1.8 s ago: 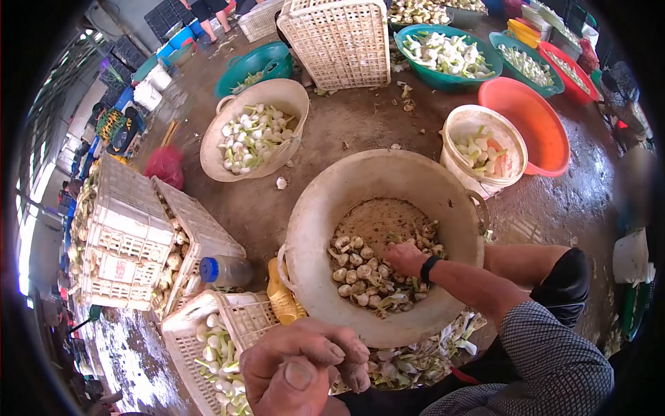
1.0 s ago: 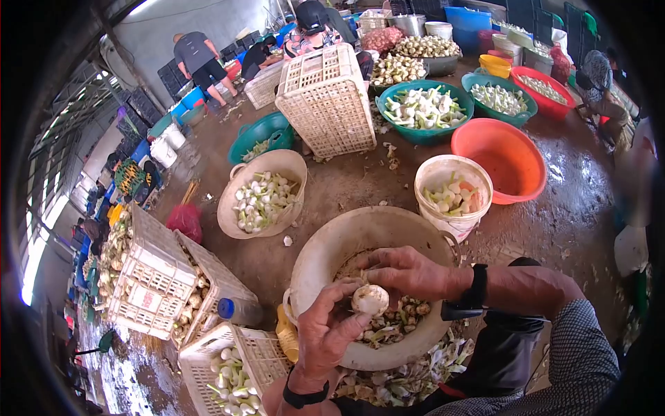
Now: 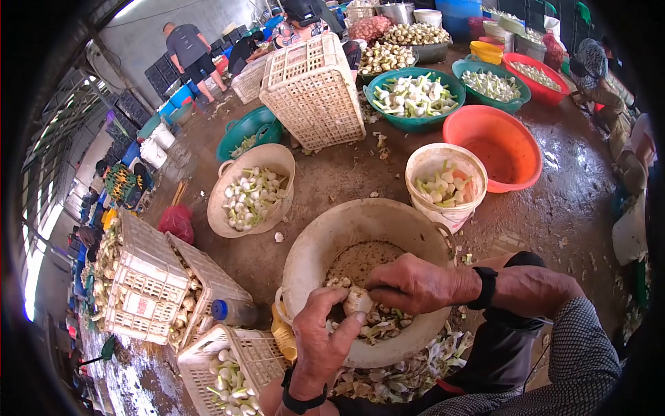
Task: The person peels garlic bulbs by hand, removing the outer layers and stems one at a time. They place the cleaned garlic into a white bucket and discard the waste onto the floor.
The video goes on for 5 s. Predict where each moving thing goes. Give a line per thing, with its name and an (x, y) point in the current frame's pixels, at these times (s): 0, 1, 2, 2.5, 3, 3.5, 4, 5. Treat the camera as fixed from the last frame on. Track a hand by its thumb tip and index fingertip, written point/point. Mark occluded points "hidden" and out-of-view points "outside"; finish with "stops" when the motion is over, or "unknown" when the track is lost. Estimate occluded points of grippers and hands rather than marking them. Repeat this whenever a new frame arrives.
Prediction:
garlic bulb with stem: (357, 303) (332, 327) (348, 326) (370, 328) (361, 333) (348, 316) (350, 318) (385, 272)
left hand: (359, 317)/(347, 294) (305, 336)/(316, 300) (325, 327)/(340, 299) (369, 332)/(366, 302) (364, 352)/(360, 309) (353, 329)/(339, 296) (354, 332)/(343, 297) (364, 315)/(357, 298)
right hand: (376, 299)/(378, 294) (376, 293)/(378, 301) (388, 312)/(394, 325) (385, 314)/(387, 327) (384, 272)/(391, 267) (379, 327)/(387, 333) (386, 293)/(394, 287) (400, 257)/(397, 252)

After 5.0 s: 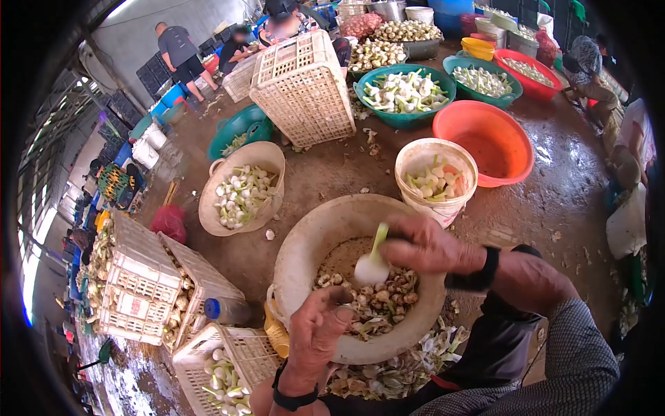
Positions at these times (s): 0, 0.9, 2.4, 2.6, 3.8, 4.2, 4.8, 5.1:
garlic bulb with stem: hidden hidden hidden hidden (299, 321) (316, 315) (332, 321) (339, 320)
left hand: (351, 310)/(345, 292) (240, 322)/(266, 299) (239, 331)/(262, 314) (246, 327)/(272, 313) (309, 339)/(291, 301) (331, 330)/(304, 298) (348, 334)/(324, 303) (353, 333)/(332, 305)
right hand: (387, 250)/(384, 245) (374, 315)/(380, 307) (364, 335)/(368, 332) (369, 339)/(374, 337) (372, 361)/(378, 350) (345, 318)/(343, 311) (354, 322)/(353, 320) (363, 319)/(356, 313)

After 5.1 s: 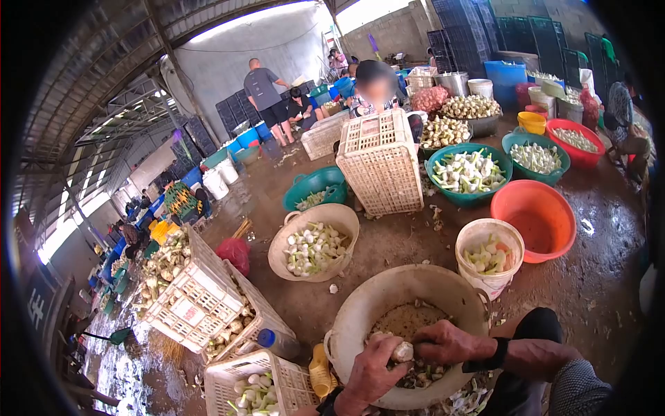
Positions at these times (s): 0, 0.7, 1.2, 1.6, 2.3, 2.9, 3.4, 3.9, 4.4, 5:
garlic bulb with stem: (402, 352) (397, 353) (400, 354) (403, 353) (402, 354) (385, 346) (398, 351) (405, 346) (400, 342) (401, 333)
left hand: (410, 363)/(401, 338) (407, 364)/(395, 339) (409, 367)/(398, 341) (411, 366)/(400, 341) (410, 366)/(401, 340) (381, 361)/(381, 326) (393, 363)/(399, 333) (392, 355)/(403, 329) (393, 343)/(396, 330) (413, 356)/(406, 359)
right hand: (421, 352)/(415, 349) (414, 352)/(412, 352) (418, 355)/(414, 356) (419, 351)/(412, 351) (420, 351)/(417, 348) (421, 380)/(415, 378) (420, 359)/(415, 354) (430, 354)/(430, 361) (426, 362)/(422, 370) (422, 359)/(422, 349)

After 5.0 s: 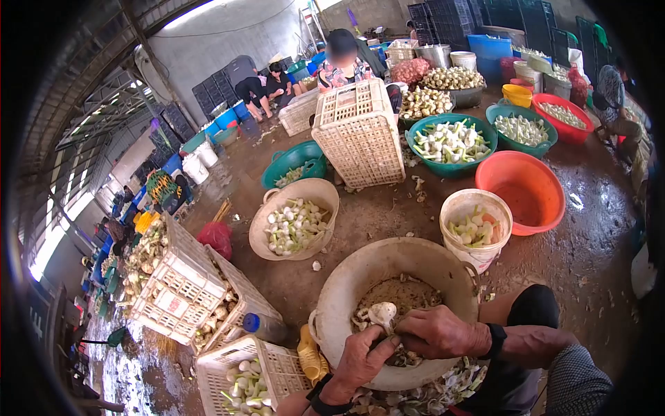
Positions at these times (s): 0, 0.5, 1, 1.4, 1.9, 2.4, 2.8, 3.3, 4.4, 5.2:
garlic bulb with stem: (382, 315) (392, 315) (397, 321) (409, 327) (412, 326) (429, 284) hidden hidden hidden hidden
left hand: (397, 339)/(390, 343) (400, 336)/(392, 343) (400, 348)/(398, 348) (409, 347)/(403, 349) (402, 346)/(401, 347) (412, 386)/(410, 381) (390, 412)/(401, 393) (300, 371)/(315, 364) (361, 381)/(360, 356) (375, 385)/(363, 364)
right hand: (407, 343)/(406, 333) (414, 309)/(420, 301) (415, 333)/(418, 329) (413, 319)/(402, 318) (415, 313)/(407, 320) (433, 270)/(422, 290) (470, 245)/(463, 256) (399, 327)/(405, 325) (375, 372)/(375, 373) (378, 372)/(382, 370)

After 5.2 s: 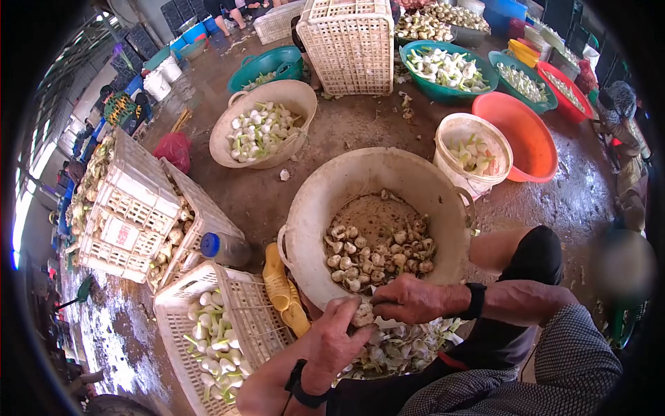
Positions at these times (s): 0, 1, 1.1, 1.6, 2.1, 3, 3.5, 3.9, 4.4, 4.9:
garlic bulb with stem: (363, 313) (369, 317) (368, 317) (348, 321) (362, 320) (374, 325) (364, 320) (367, 314) (368, 325) (365, 307)
left hand: (373, 328)/(359, 301) (378, 329)/(366, 304) (377, 330)/(364, 303) (345, 342)/(344, 300) (355, 336)/(360, 302) (370, 337)/(368, 308) (364, 335)/(354, 307) (369, 327)/(360, 300) (365, 336)/(363, 309) (363, 319)/(353, 295)
right hand: (379, 313)/(382, 310) (384, 309)/(390, 304) (387, 309)/(393, 305) (393, 322)/(394, 318) (394, 324)/(388, 315) (398, 279)/(406, 276) (391, 338)/(386, 340) (394, 325)/(397, 336) (405, 258)/(402, 277) (393, 331)/(386, 320)

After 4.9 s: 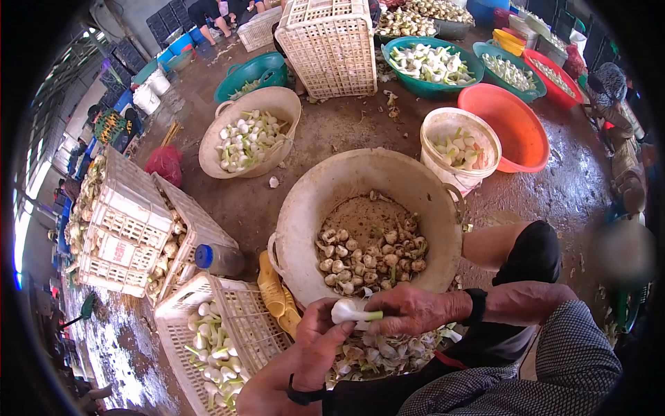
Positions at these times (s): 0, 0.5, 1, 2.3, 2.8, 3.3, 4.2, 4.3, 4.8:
garlic bulb with stem: (349, 312) (355, 316) (358, 324) (344, 313) (362, 320) hidden hidden hidden hidden
garlic bulb with stem: hidden hidden hidden hidden hidden hidden (370, 256) (354, 276) (345, 317)
left hand: (348, 324)/(338, 300) (357, 327)/(351, 306) (352, 337)/(357, 307) (347, 321)/(343, 302) (358, 323)/(363, 308) (341, 316)/(347, 307) (350, 319)/(344, 300) (350, 322)/(338, 291) (354, 343)/(340, 301)
right hand: (376, 335)/(370, 324) (380, 318)/(372, 313) (380, 290)/(375, 296) (403, 347)/(392, 343) (389, 328)/(377, 325) (452, 150)/(443, 162) (391, 230)/(386, 236) (378, 246)/(369, 253) (363, 313)/(360, 316)

